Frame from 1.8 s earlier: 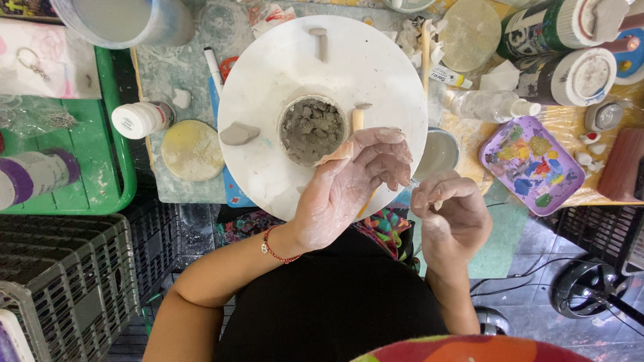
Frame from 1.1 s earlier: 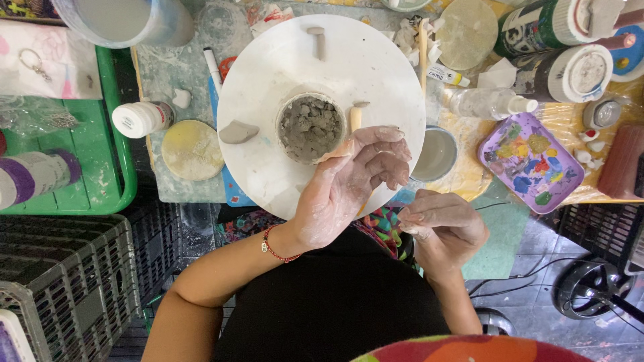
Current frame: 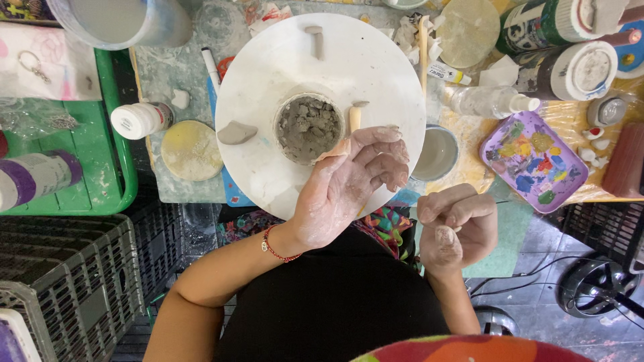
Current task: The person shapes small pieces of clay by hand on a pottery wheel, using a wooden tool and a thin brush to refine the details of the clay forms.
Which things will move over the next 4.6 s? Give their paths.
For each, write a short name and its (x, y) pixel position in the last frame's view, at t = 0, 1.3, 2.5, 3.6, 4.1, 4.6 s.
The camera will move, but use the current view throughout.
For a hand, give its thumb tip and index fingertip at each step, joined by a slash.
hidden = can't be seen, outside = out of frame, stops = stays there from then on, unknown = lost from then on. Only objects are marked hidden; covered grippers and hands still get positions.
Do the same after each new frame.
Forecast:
left hand: (338, 146)/(393, 145) (332, 144)/(394, 144) (278, 129)/(350, 114) (247, 139)/(341, 109) (243, 143)/(337, 116) (242, 142)/(341, 108)
right hand: (451, 231)/(456, 218) (448, 234)/(445, 212) (447, 224)/(436, 208) (323, 216)/(320, 197) (327, 213)/(392, 184) (333, 213)/(383, 156)

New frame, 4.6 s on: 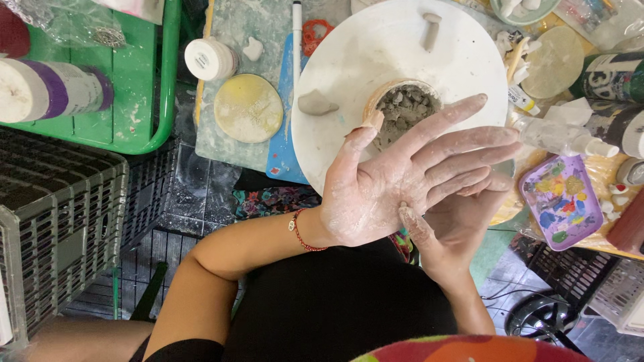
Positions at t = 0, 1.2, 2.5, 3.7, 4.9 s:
tiny clay ball: hidden hidden (400, 207) (372, 193) (358, 184)
left hand: (369, 114)/(473, 109) (353, 125)/(473, 117) (350, 113)/(458, 104) (360, 208)/(360, 191) (354, 200)/(350, 187)
right hand: (406, 210)/(477, 166) (408, 209)/(402, 188) (421, 216)/(470, 167) (394, 199)/(395, 191) (382, 187)/(381, 175)

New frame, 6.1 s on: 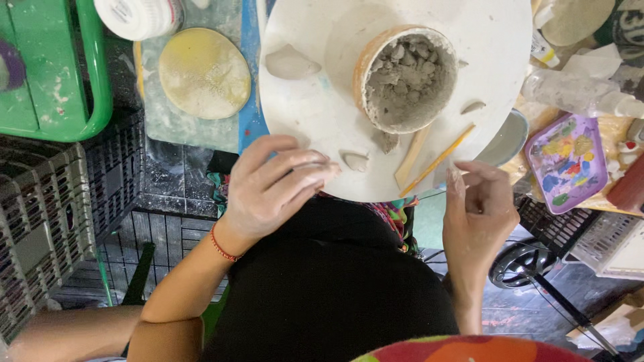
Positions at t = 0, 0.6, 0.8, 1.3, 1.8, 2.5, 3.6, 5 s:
wooden modeling tool: (416, 149) (416, 149) (416, 149) (416, 149) (473, 214) (360, 205) (359, 202) (443, 220)
left hand: (326, 180)/(332, 166) (323, 167)/(330, 151) (328, 168)/(331, 148) (321, 176)/(326, 150) (324, 180)/(323, 147) (326, 186)/(330, 156) (323, 179)/(323, 154) (328, 156)/(329, 149)
right hand: (449, 173)/(459, 167) (437, 161)/(455, 165) (421, 160)/(446, 154) (440, 155)/(450, 155) (475, 199)/(472, 192) (359, 201)/(374, 205) (366, 195)/(373, 209) (420, 215)/(435, 212)

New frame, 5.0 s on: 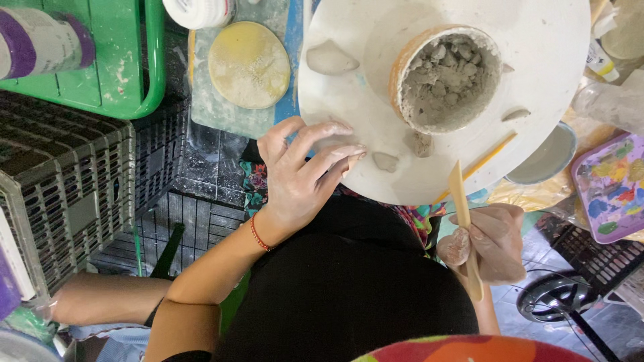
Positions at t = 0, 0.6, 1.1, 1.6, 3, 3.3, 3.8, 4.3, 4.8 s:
wooden modeling tool: (466, 229) (476, 227) (475, 225) (472, 223) (468, 156) (457, 158) stops
small leaf-shaped clay piece: (385, 161) (385, 161) (385, 161) (385, 161) (385, 165) (383, 163) (378, 173) stops
left hand: (354, 156)/(356, 149) (378, 161)/(389, 147) (381, 163)/(391, 147) (381, 165)/(386, 154) (377, 180)/(390, 144) (371, 179)/(386, 142) (367, 185)/(375, 144) (368, 189)/(366, 139) (371, 188)/(366, 144)
right hand: (442, 224)/(458, 224) (459, 224)/(497, 224) (460, 221)/(499, 219) (445, 212)/(475, 209) (472, 175)/(458, 146) (462, 177)/(465, 180) (390, 183)/(396, 169) (386, 187)/(396, 179) (394, 178)/(403, 174)

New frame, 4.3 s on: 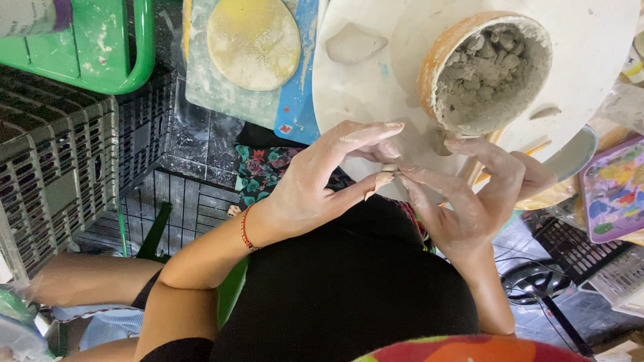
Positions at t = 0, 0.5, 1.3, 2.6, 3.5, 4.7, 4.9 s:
small leaf-shaped clay piece: (391, 169) (396, 167) (397, 168) (398, 152) (392, 149) stops
left hand: (386, 184)/(391, 131) (390, 183)/(392, 136) (392, 185)/(399, 137) (366, 162)/(407, 136) (376, 164)/(411, 132) (364, 189)/(367, 145) (367, 194)/(369, 151)
right hand: (400, 180)/(413, 172) (410, 171)/(422, 168) (412, 170)/(422, 166) (470, 168)/(478, 163) (471, 165)/(481, 165) (387, 190)/(405, 175) (387, 180)/(406, 166)

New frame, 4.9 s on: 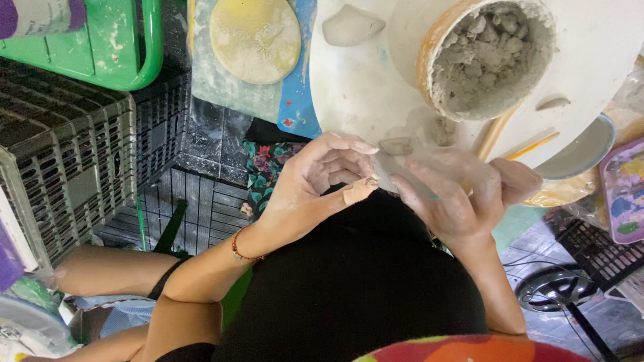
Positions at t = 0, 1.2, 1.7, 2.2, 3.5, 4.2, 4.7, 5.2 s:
left hand: (369, 192)/(371, 148) (359, 180)/(353, 141) (360, 175)/(349, 141) (355, 171)/(350, 142) (365, 170)/(368, 148) (374, 166)/(401, 138) (373, 162)/(401, 131) (378, 159)/(400, 134)
right hand: (391, 179)/(410, 164) (409, 167)/(419, 148) (394, 168)/(411, 137) (400, 160)/(420, 138) (404, 177)/(417, 175) (402, 177)/(418, 172) (400, 171)/(412, 166) (398, 170)/(409, 167)

